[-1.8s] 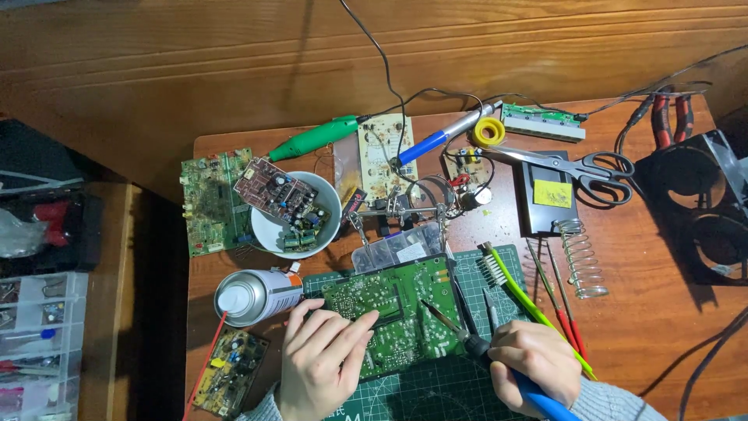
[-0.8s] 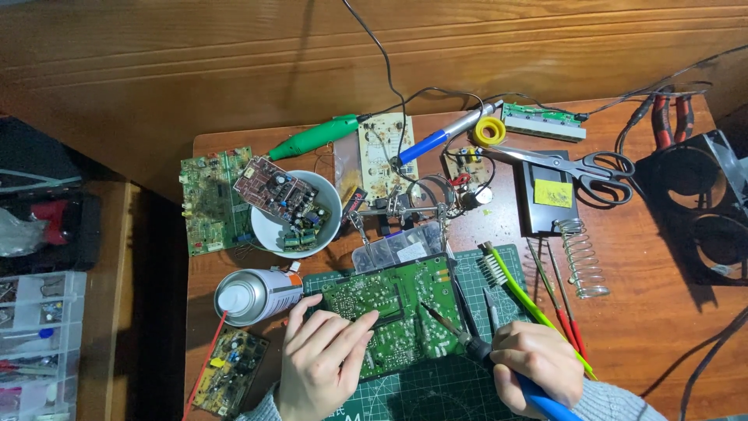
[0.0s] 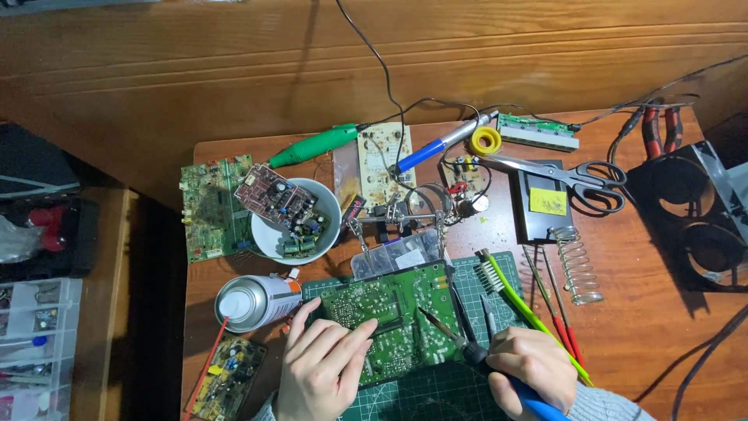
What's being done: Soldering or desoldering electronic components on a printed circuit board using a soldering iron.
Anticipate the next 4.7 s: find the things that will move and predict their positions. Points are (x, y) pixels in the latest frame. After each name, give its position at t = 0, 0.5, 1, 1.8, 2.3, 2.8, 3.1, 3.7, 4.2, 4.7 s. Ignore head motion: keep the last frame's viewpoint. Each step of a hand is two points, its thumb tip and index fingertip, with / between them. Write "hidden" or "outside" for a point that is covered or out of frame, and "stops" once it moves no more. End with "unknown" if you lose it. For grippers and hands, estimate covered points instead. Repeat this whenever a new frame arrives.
blue-handled soldering iron with black collar: (478, 355) (482, 357) (483, 353) (492, 354) (493, 351) (486, 350) (480, 360) (480, 363) (465, 362) (467, 364)
right hand: (493, 370)/(490, 368) (499, 367)/(492, 369) (501, 366)/(494, 365) (511, 358)/(511, 364) (516, 353)/(514, 359) (515, 363)/(503, 353) (500, 371)/(493, 364) (496, 372)/(493, 375) (479, 378)/(477, 373) (484, 379)/(480, 376)

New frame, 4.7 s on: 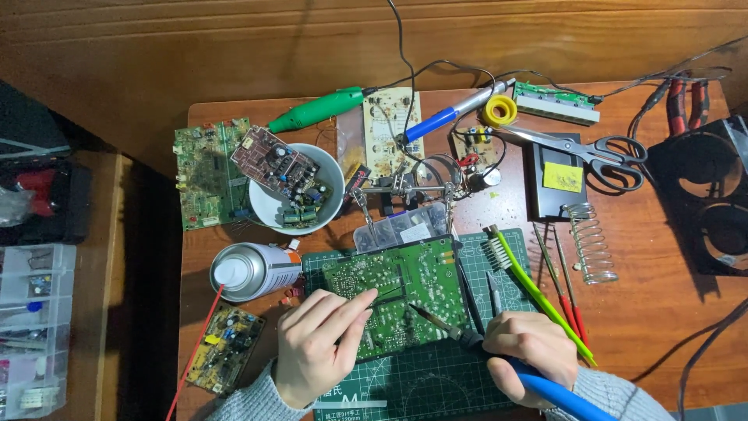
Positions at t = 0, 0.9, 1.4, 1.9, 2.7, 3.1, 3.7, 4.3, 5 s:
blue-handled soldering iron with black collar: (475, 341) (514, 395) (505, 347) (499, 334) (495, 332) (503, 335) (502, 336) (497, 334) (495, 333)
right hand: (493, 356)/(488, 354) (537, 410)/(527, 410) (529, 357)/(517, 355) (520, 342)/(513, 344) (515, 347)/(510, 343) (526, 350)/(517, 345) (525, 345)/(518, 345) (517, 342)/(510, 341) (515, 345)/(509, 344)

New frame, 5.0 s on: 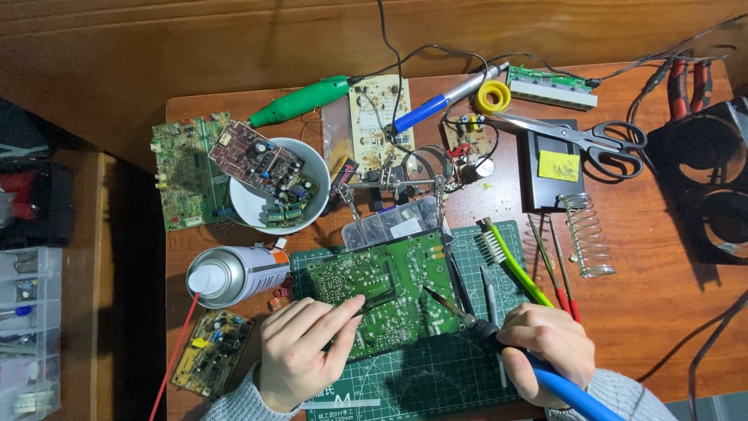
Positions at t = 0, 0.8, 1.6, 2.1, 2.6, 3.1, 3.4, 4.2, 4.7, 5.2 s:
blue-handled soldering iron with black collar: (487, 332) (492, 342) stops
right hand: (507, 345)/(502, 343) (517, 354)/(509, 351) (518, 347)/(512, 350) (513, 351)/(509, 349) (509, 350)/(507, 352) stops

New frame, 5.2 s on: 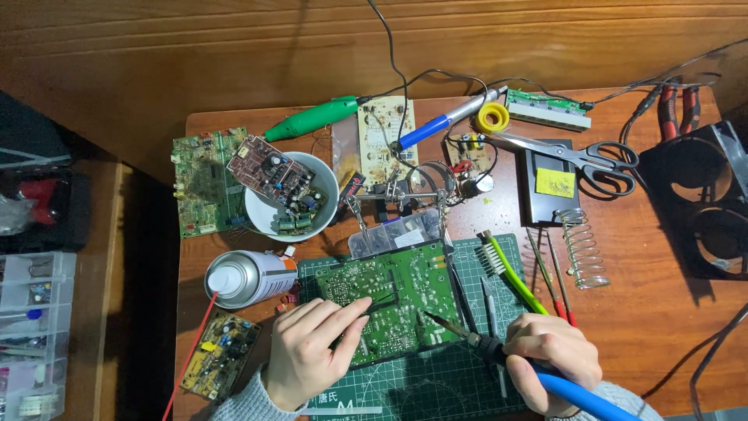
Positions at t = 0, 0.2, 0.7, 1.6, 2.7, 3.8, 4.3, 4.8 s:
blue-handled soldering iron with black collar: (492, 350) (492, 350) (494, 349) (491, 353) (478, 359) (484, 355) (486, 356) (482, 349)
left hand: (363, 316)/(369, 301) (365, 317)/(370, 298) (366, 317)/(371, 299) (353, 316)/(350, 304) (349, 318)/(350, 306) (353, 321)/(353, 307) stops
right hand: (508, 354)/(508, 360) (506, 354)/(506, 360) (513, 352)/(511, 360) (511, 358)/(506, 364) (492, 363)/(490, 373) (499, 359)/(496, 369) (501, 362)/(500, 372) (498, 354)/(493, 362)

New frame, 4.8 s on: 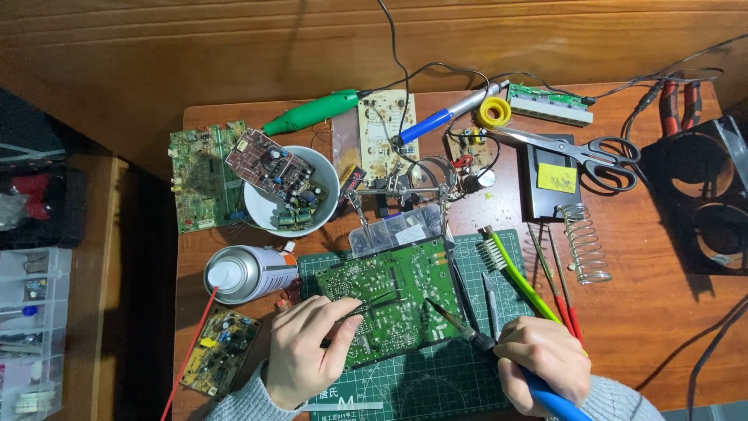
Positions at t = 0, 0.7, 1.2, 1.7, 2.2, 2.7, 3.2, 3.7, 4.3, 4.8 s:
blue-handled soldering iron with black collar: (485, 344) (485, 349) (499, 344) (511, 341) (510, 341) (507, 339) (505, 340) (503, 340) (500, 340) (508, 343)
black curved-tip tweezers: (361, 306) (362, 306) (357, 303) (368, 312) (369, 313) (376, 321) (375, 320) (376, 320) (374, 313) (374, 313)
left hand: (357, 317)/(357, 305) (358, 316)/(358, 304) (354, 312)/(353, 301) (365, 322)/(362, 309) (366, 322)/(365, 310) (374, 328)/(371, 316) stops
right hand: (500, 349)/(496, 357) (504, 359)/(500, 363) (521, 354)/(515, 354) (545, 353)/(532, 347) (542, 353)/(532, 349) (534, 347)/(529, 348) (531, 345)/(526, 349) (527, 344)/(524, 348) (519, 345)/(515, 349) (535, 349)/(529, 351)

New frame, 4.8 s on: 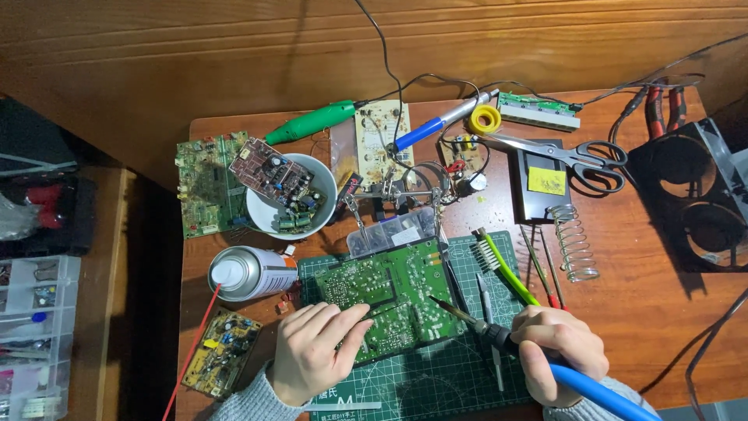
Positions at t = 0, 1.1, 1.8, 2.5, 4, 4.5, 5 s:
black curved-tip tweezers: (370, 311) (353, 302) (352, 309) (342, 302) (343, 299) (331, 305) (345, 319)
left hand: (370, 320)/(368, 309) (347, 310)/(349, 297) (349, 317)/(341, 313) (378, 320)/(338, 306) (377, 322)/(338, 305) (369, 313)/(327, 307) (357, 305)/(334, 314)
right hand: (524, 342)/(520, 344) (542, 349)/(532, 351) (543, 348)/(531, 351) (543, 346)/(532, 348) (543, 347)/(527, 342) (537, 349)/(528, 346) (531, 345)/(526, 347)

